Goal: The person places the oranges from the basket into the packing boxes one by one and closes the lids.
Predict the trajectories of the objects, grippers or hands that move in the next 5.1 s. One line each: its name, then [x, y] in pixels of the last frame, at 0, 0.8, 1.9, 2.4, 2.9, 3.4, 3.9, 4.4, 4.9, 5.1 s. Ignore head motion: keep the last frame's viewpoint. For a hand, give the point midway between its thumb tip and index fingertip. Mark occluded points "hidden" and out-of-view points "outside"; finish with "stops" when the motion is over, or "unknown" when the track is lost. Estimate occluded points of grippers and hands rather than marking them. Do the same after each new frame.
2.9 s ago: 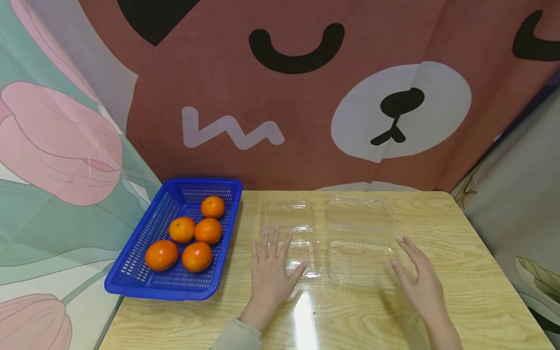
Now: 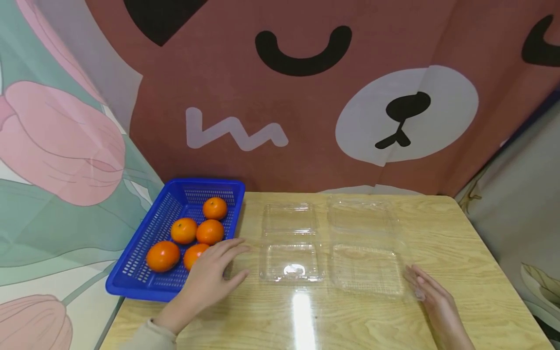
orange: [196, 257] [196, 257] [201, 260] [202, 259] [201, 258] [204, 247] [219, 229] [242, 216] [271, 214] [281, 215]
left hand: [252, 260] [219, 243] [208, 261] [210, 261] [209, 259] [212, 243] [228, 225] [250, 212] [279, 211] [290, 213]

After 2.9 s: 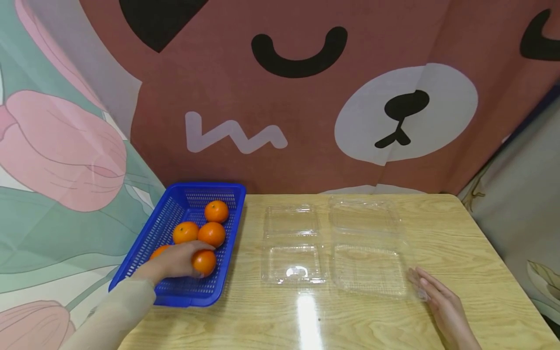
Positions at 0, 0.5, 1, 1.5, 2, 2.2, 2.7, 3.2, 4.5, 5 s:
orange: [202, 262] [205, 250] [220, 232] [242, 218] [271, 216] [281, 217] [304, 221] [333, 235] [389, 270] [398, 279]
left hand: [211, 262] [213, 246] [229, 228] [250, 214] [279, 213] [290, 215] [315, 219] [343, 234] [399, 271] [409, 279]

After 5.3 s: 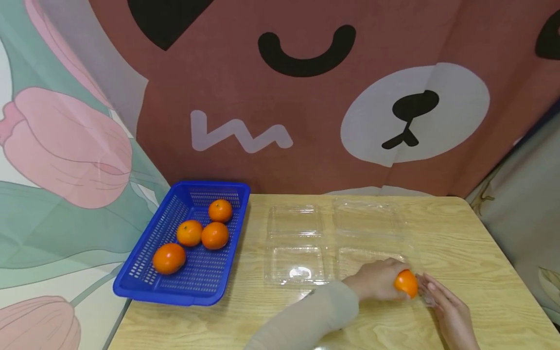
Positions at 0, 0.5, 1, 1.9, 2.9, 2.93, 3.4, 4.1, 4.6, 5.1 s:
left hand: [416, 284] [422, 286] [414, 291] [350, 270] [276, 251] [273, 251] [234, 245] [189, 245] [182, 247] [184, 251]

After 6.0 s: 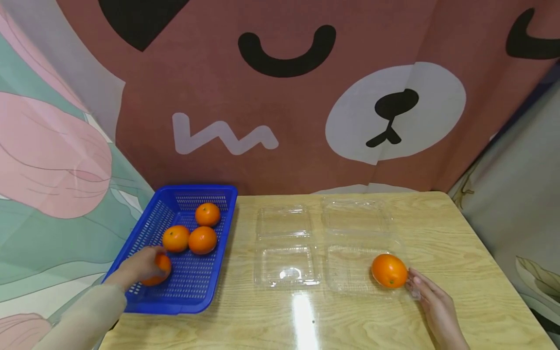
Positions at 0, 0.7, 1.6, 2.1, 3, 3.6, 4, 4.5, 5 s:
orange: [157, 269] [163, 262] [200, 241] [234, 250] [289, 273] [324, 276] [340, 268] [353, 267] [355, 271]
left hand: [167, 263] [171, 256] [206, 239] [243, 249] [297, 273] [333, 277] [350, 269] [363, 268] [365, 272]

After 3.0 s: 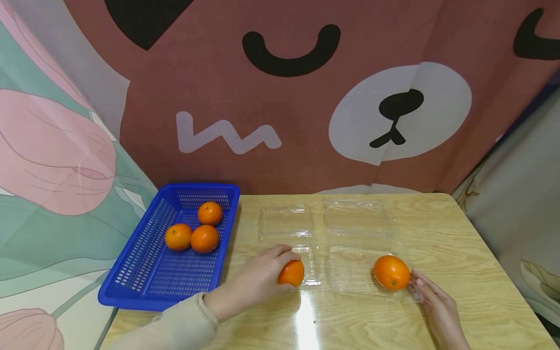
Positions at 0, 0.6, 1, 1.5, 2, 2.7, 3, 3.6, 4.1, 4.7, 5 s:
orange: [291, 273] [325, 277] [342, 269] [355, 268] [357, 272] [357, 274] [356, 274] [348, 273] stops
left hand: [299, 274] [334, 278] [352, 270] [365, 269] [367, 273] [367, 274] [367, 273] [368, 276] [351, 275] [308, 251] [285, 244]

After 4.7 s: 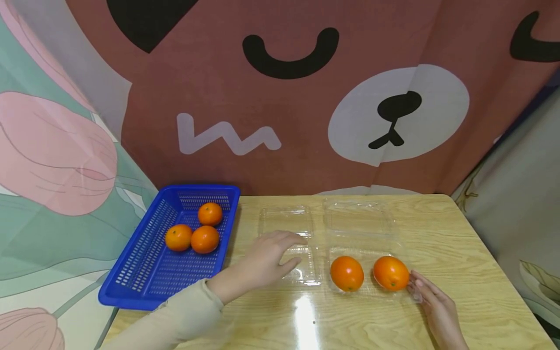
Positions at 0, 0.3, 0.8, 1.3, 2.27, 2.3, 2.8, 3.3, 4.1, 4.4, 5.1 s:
orange: [205, 239] [205, 239] [205, 239] [205, 239] [205, 239] [205, 239] [205, 238] [207, 239] [203, 237] [199, 234] [207, 225]
left hand: [307, 251] [284, 244] [252, 231] [226, 222] [212, 223] [212, 223] [216, 231] [219, 234] [212, 231] [207, 228] [217, 221]

